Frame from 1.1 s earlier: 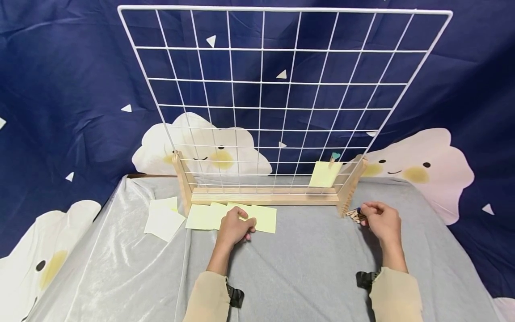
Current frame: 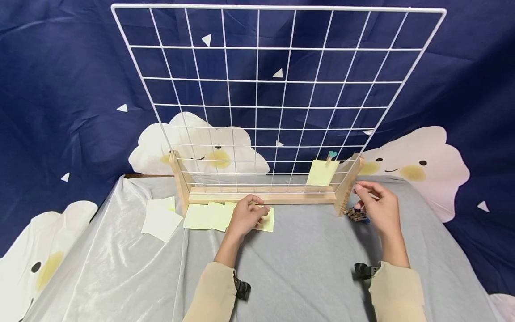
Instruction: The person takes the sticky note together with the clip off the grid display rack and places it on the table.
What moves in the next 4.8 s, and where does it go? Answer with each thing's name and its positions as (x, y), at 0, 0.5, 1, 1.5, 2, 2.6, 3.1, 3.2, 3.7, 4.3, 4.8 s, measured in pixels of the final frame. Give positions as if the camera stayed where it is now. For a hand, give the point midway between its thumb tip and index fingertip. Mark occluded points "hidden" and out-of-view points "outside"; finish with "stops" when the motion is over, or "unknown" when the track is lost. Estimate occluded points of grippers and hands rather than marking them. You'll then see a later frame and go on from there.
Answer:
left hand: (272, 206) (280, 200) (286, 196) (294, 192) (303, 189) (311, 186) (314, 185) stops
right hand: (360, 185) (352, 178) (345, 172) (342, 166) (342, 159) (337, 153) (335, 153) (335, 153) (336, 154) (338, 156) (339, 158)

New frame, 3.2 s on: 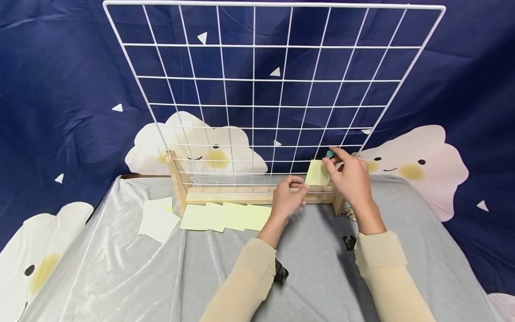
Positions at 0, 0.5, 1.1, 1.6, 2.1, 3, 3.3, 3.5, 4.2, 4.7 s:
yellow sticky note: (319, 173) (319, 173) (318, 172) (318, 173) (315, 177) (302, 182) (302, 181) (302, 182) (297, 185) (293, 187)
wooden clip with green heart: (329, 156) (330, 156) (331, 159) (331, 159) (330, 160) (330, 160) (330, 159) (331, 158) (332, 162) (336, 166)
left hand: (313, 185) (314, 185) (314, 181) (313, 183) (308, 187) (295, 192) (294, 191) (295, 191) (292, 194) (288, 196)
right hand: (333, 152) (335, 153) (337, 156) (338, 158) (339, 158) (340, 158) (340, 158) (340, 157) (341, 160) (344, 163)

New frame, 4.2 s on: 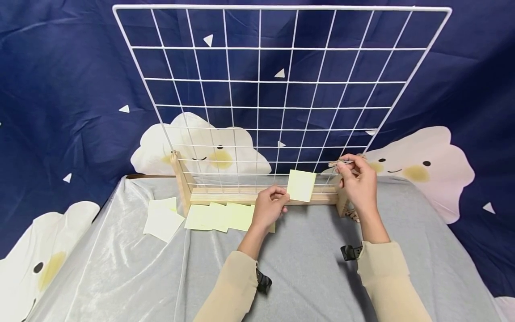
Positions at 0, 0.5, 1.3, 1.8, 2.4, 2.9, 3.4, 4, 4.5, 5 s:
yellow sticky note: (301, 186) (297, 188) (292, 193) (288, 196) (285, 202) (285, 208) (286, 214) stops
wooden clip with green heart: (336, 164) (340, 168) (348, 176) (354, 182) (359, 191) (366, 197) (367, 206) (361, 211) (359, 213) (360, 216)
left hand: (295, 195) (291, 197) (286, 203) (283, 207) (281, 213) (282, 218) (282, 221) (281, 224) stops
right hand: (345, 161) (349, 165) (357, 173) (363, 177) (369, 185) (376, 192) (376, 199) (371, 207) stops

